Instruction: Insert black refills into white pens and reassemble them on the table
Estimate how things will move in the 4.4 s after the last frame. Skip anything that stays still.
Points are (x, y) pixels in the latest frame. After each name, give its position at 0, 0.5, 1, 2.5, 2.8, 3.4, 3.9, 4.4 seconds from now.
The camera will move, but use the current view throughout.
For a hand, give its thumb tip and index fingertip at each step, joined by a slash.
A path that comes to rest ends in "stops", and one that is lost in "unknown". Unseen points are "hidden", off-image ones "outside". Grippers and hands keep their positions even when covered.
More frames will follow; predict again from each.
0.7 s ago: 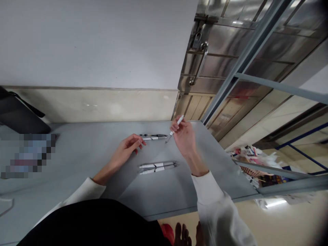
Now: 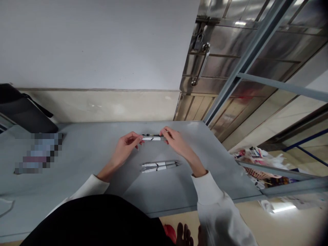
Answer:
white pen with grey grip: (155, 139) (158, 155) (158, 161) stops
left hand: (144, 137)/(143, 141) (149, 156)/(149, 157) (148, 163)/(150, 161) (145, 139)/(147, 138) (145, 139)/(146, 136) (145, 140)/(146, 137) (141, 139)/(145, 140) (144, 139)/(146, 138)
right hand: (160, 131)/(159, 138) (164, 152)/(164, 155) (163, 159)/(164, 161) (166, 139)/(165, 139) (164, 140)/(163, 142) (163, 142)/(162, 146) (164, 142)/(162, 149) (162, 140)/(161, 142)

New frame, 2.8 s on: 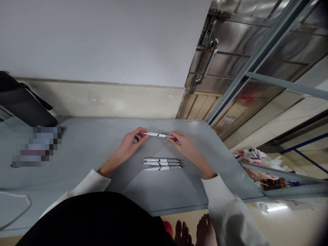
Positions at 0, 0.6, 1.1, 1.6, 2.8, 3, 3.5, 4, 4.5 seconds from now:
white pen with grey grip: (158, 135) (157, 137) (157, 138) (157, 136) (158, 137) (158, 137) (157, 136) (151, 132) (149, 131)
grey pen grip tip: (171, 137) (169, 140) (167, 140) (169, 137) (171, 137) (171, 138) (172, 136) (178, 131) (182, 131)
right hand: (168, 138)/(166, 140) (166, 140)/(165, 144) (167, 140)/(165, 147) (165, 138)/(164, 139) (165, 138)/(165, 137) (166, 138)/(164, 138) (167, 137)/(166, 135) (176, 129)/(172, 130) (181, 128)/(179, 129)

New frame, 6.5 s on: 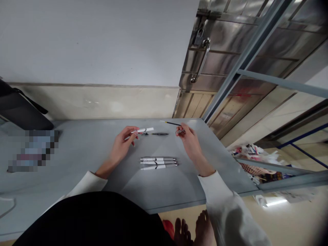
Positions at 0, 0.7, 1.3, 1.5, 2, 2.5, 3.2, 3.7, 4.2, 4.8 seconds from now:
black pen refill: (171, 123) (165, 123) (165, 123) (165, 123) (167, 122) (169, 125) (171, 126) (168, 128) (161, 133) (160, 131)
grey pen grip tip: (181, 133) hidden hidden hidden hidden (181, 134) (183, 136) (181, 138) (169, 141) (175, 130)
right hand: (181, 122)/(180, 131) (175, 125)/(174, 124) (175, 125)/(174, 124) (176, 124)/(174, 124) (179, 123)/(175, 124) (185, 121)/(179, 132) (188, 121)/(182, 135) (181, 122)/(179, 137) (167, 130)/(167, 139) (174, 128)/(171, 129)

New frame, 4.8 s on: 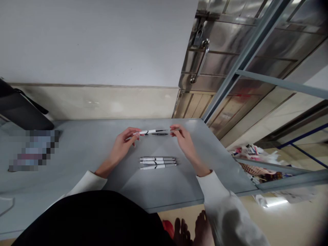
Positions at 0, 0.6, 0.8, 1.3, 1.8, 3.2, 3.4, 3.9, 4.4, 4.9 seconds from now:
white pen with grey grip: (147, 132) (146, 132) (147, 132) (150, 134) (153, 135) (153, 136) (153, 137) (153, 136) (140, 141) (173, 121)
grey pen grip tip: (175, 130) (175, 129) (174, 129) (167, 133) (166, 135) (166, 135) (165, 136) (165, 136) (135, 155) (168, 132)
left hand: (140, 134)/(141, 132) (140, 134)/(141, 132) (140, 134)/(141, 132) (143, 136)/(144, 135) (143, 137)/(145, 136) (143, 137)/(145, 136) (144, 137)/(145, 136) (143, 136)/(145, 135) (143, 134)/(145, 140) (137, 130)/(145, 137)
right hand: (174, 128)/(170, 129) (173, 127)/(172, 126) (171, 128)/(170, 127) (165, 133)/(163, 133) (166, 131)/(163, 133) (165, 133)/(162, 133) (165, 131)/(162, 135) (164, 132)/(162, 135) (147, 132)/(146, 132) (177, 107)/(174, 111)

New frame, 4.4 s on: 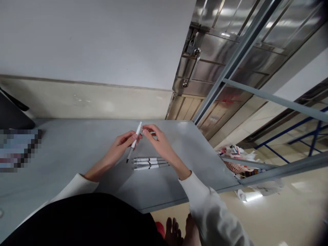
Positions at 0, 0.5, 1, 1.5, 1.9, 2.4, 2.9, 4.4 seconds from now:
white pen with grey grip: (135, 141) (168, 122) (174, 124) (173, 124) (173, 125) (173, 124) (175, 124) (151, 146)
grey pen grip tip: (130, 155) (163, 133) (165, 131) (165, 131) (164, 132) (165, 131) (166, 130) (161, 145)
left hand: (139, 134)/(140, 141) (133, 131)/(140, 137) (132, 131)/(138, 137) (134, 134)/(139, 137) (135, 135)/(139, 138) (135, 134)/(138, 137) (135, 135)/(139, 138) (142, 146)/(141, 147)
right hand: (142, 132)/(141, 132) (172, 109)/(169, 112) (187, 108)/(181, 120) (187, 109)/(182, 118) (186, 110)/(180, 119) (185, 112)/(181, 118) (187, 110)/(182, 117) (160, 144)/(159, 147)

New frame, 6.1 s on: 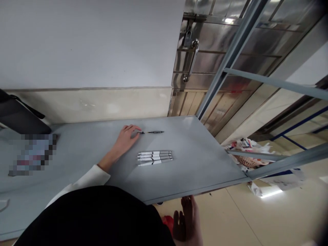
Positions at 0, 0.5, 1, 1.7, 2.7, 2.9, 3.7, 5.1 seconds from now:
black and clear pen: (151, 133) (150, 133) (151, 128) (152, 132) (149, 130) (148, 129) (148, 132) (143, 127)

